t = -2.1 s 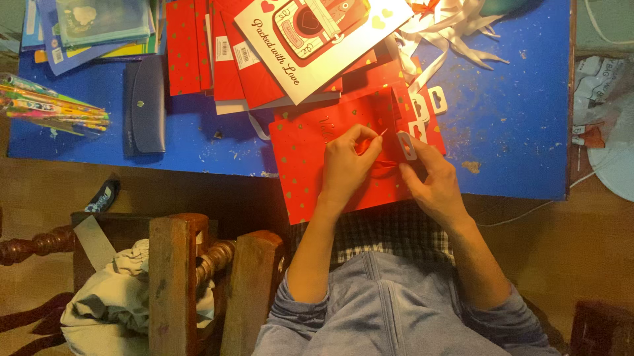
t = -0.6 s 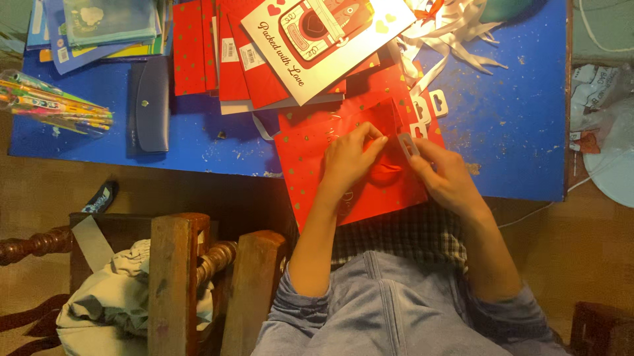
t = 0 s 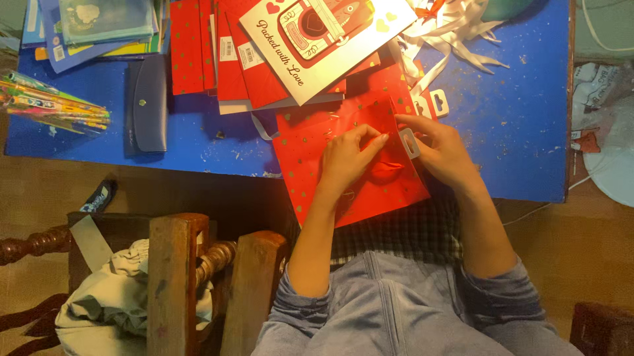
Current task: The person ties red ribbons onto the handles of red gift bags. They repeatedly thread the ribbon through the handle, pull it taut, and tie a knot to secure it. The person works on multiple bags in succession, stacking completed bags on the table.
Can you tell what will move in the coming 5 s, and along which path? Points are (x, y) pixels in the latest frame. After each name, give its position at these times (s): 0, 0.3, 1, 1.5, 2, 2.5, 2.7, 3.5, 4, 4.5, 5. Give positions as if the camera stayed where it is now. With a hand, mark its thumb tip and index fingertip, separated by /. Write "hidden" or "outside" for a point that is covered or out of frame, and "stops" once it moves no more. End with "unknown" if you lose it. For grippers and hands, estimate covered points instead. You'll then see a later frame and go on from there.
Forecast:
red Valentine's gift bag: (349, 163) (349, 163) (349, 163) (350, 161) (349, 162) (349, 163) (348, 164) (346, 167) (344, 169) (340, 171) (331, 168)
red ribbon: (387, 168) (385, 169) (384, 171) (383, 170) (384, 169) (380, 164) (379, 163) (383, 155) (421, 129) (409, 136) (380, 141)
left hand: (384, 138)/(376, 140) (382, 135)/(377, 140) (378, 135)/(374, 145) (379, 132)/(377, 145) (379, 132)/(376, 143) (365, 123)/(369, 142) (359, 127)/(369, 141) (371, 143)/(385, 140) (398, 153)/(378, 129) (398, 164)/(376, 131) (372, 164)/(362, 142)
right hand: (403, 135)/(398, 117) (399, 137)/(398, 132) (408, 130)/(407, 125) (400, 137)/(401, 130) (399, 143)/(399, 128) (404, 136)/(407, 117) (405, 138)/(403, 114) (404, 141)/(405, 130) (465, 117)/(461, 119) (464, 119)/(452, 123) (389, 167)/(372, 165)

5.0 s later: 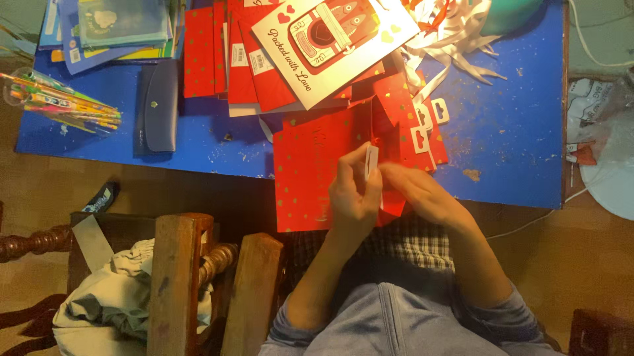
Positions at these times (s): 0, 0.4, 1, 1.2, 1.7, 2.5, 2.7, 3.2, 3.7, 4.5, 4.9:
red Valentine's gift bag: (335, 170) (337, 171) (339, 165) (342, 166) (371, 93) (295, 38) stops
red ribbon: (381, 148) (388, 162) (389, 169) (384, 153) (370, 107) (344, 20) stops
pile of white ribbons: (454, 37) (454, 37) (454, 37) (454, 37) (454, 37) (454, 37) (454, 37) (454, 37) (454, 37) (454, 37) (453, 16)
left hand: (374, 169)/(365, 147) (367, 178)/(359, 152) (371, 174)/(359, 151) (394, 175)/(382, 149) (388, 168)/(386, 151) (388, 168)/(387, 156) (395, 170)/(393, 159) (390, 169)/(388, 158) (390, 172)/(387, 160) (394, 171)/(388, 161) (395, 168)/(389, 161)
right hand: (390, 173)/(373, 172) (403, 170)/(393, 156) (414, 189)/(428, 136) (395, 225)/(410, 165) (455, 124)/(456, 91) (366, 89)/(379, 50) (414, 93)/(410, 78) (420, 101)/(422, 94) (456, 98)/(463, 88) (424, 26)/(420, 0) (436, 81)/(432, 75)

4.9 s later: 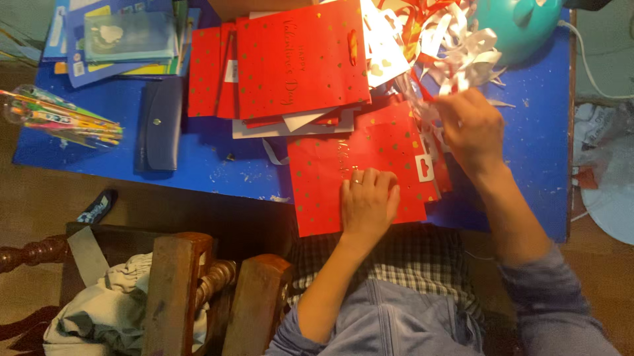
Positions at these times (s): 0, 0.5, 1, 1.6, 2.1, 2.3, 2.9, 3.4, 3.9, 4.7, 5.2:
red ribbon: (428, 91) (442, 119) (476, 171) (444, 159) (444, 157) (444, 157) (455, 162) (459, 179) (374, 192) (351, 202) (349, 177)
pile of white ribbons: (463, 57) (479, 91) stops
left hand: (397, 189)/(390, 181) (399, 178)/(393, 163) (425, 186)/(401, 144) (374, 194)/(371, 174) (376, 199)/(382, 195) (379, 202)/(381, 197) (382, 203)/(378, 191) (377, 197)/(373, 184) (375, 189)/(368, 170) (381, 198)/(378, 193) (376, 194)/(373, 179)
right hand: (440, 105)/(437, 99) (465, 133)/(466, 126) (518, 154)/(514, 149) (399, 197)/(400, 190) (391, 203)/(393, 197) (392, 204)/(394, 197) (394, 203)/(394, 195) (395, 204)/(391, 194) (398, 206)/(392, 191) (400, 200)/(394, 194) (392, 200)/(390, 183)

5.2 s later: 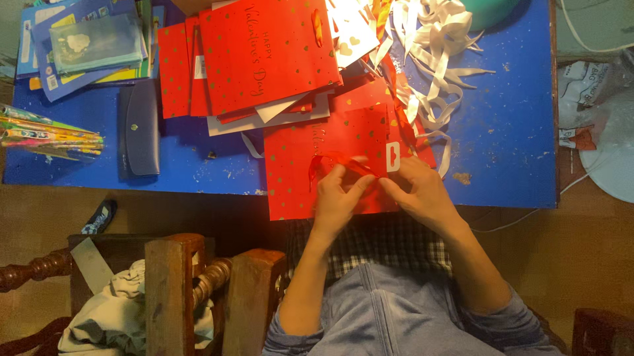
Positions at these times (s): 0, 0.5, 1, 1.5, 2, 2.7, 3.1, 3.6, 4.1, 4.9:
red Valentine's gift bag: (330, 163) (332, 161) (332, 157) (331, 162) (332, 167) (336, 170) (334, 168) (336, 166) (344, 162) (342, 162)
red ribbon: (339, 163) (341, 174) (332, 185) (368, 178) (370, 181) (368, 190) (354, 156) (353, 169) (348, 153) (364, 152)
left hand: (368, 178)/(363, 163) (320, 173)/(327, 166) (276, 167)/(274, 155) (362, 145)/(361, 138) (369, 146)/(367, 141) (370, 151)/(368, 143) (313, 153)/(312, 132) (329, 160)/(336, 142) (321, 145)/(322, 129) (391, 187)/(384, 156)
right hand: (384, 182)/(381, 165) (388, 176)/(387, 160) (390, 171)/(394, 142) (388, 173)/(395, 137) (390, 183)/(382, 146) (388, 146)/(388, 138) (389, 148)/(389, 137) (390, 146)/(391, 137) (418, 144)/(416, 143) (425, 133)/(411, 136)

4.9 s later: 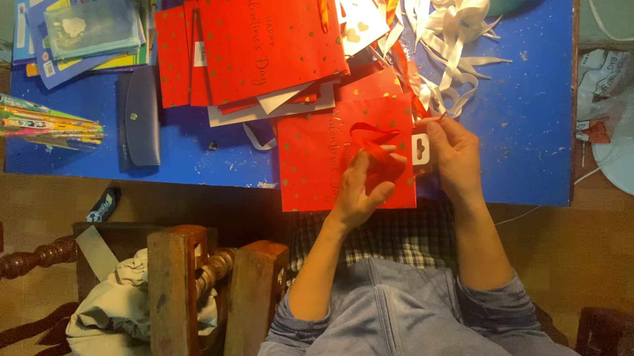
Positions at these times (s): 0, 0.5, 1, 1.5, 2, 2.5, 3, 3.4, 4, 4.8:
red Valentine's gift bag: (346, 153) (348, 153) (349, 154) (347, 155) (346, 156) (346, 157) (346, 157) (348, 154) (342, 153) (345, 181)
red ribbon: (369, 143) (397, 139) (438, 130) (453, 129) (431, 140) (428, 137) (433, 134) (452, 125) (404, 132) hidden
left hand: (395, 180)/(389, 148) (368, 163)/(375, 144) (372, 161)/(382, 142) (374, 152)/(380, 140) (387, 155)/(384, 147) (387, 153)/(387, 144) (394, 154)/(388, 145) (430, 177)/(397, 136) (391, 158)/(382, 152) (384, 200)/(378, 192)
right hand: (432, 124)/(417, 127) (466, 122)/(448, 124) (504, 119)/(482, 121) (527, 120)/(503, 126) (428, 137)/(428, 123) (431, 144)/(427, 138) (431, 138)/(432, 130) (472, 119)/(467, 124) (427, 140)/(412, 134) (401, 182)/(432, 142)

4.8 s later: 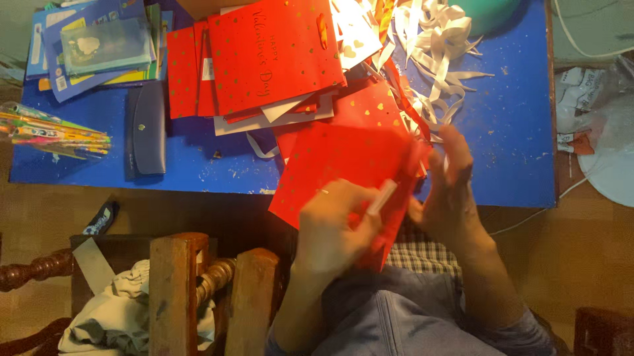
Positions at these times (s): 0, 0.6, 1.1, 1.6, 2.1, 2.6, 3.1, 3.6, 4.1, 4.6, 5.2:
red Valentine's gift bag: (345, 186) (347, 150) (343, 163) (341, 165) (343, 166) (343, 165) (342, 166) (344, 164) (343, 166) (343, 166) (338, 161)
red ribbon: (408, 104) (411, 109) (412, 112) (414, 106) (405, 122) (407, 126) (405, 125) (406, 147) (397, 164) (400, 163) (348, 170)
left hand: (383, 204)/(377, 197) (383, 201)/(379, 194) (414, 197)/(387, 159) (389, 174)/(384, 172) (388, 177)/(389, 170) (386, 172)/(392, 167) (384, 174)/(384, 173) (362, 160)/(362, 150) (359, 159)/(362, 157) (383, 169)/(381, 168) (336, 168)/(337, 160)
right hand: (398, 188)/(426, 148) (403, 180)/(395, 168) (434, 145)/(436, 136) (435, 152)/(431, 147) (406, 174)/(401, 170) (406, 174)/(404, 168) (394, 176)/(400, 167) (395, 178)/(398, 172) (399, 176)/(400, 169) (402, 176)/(402, 167) (400, 173)/(404, 155)

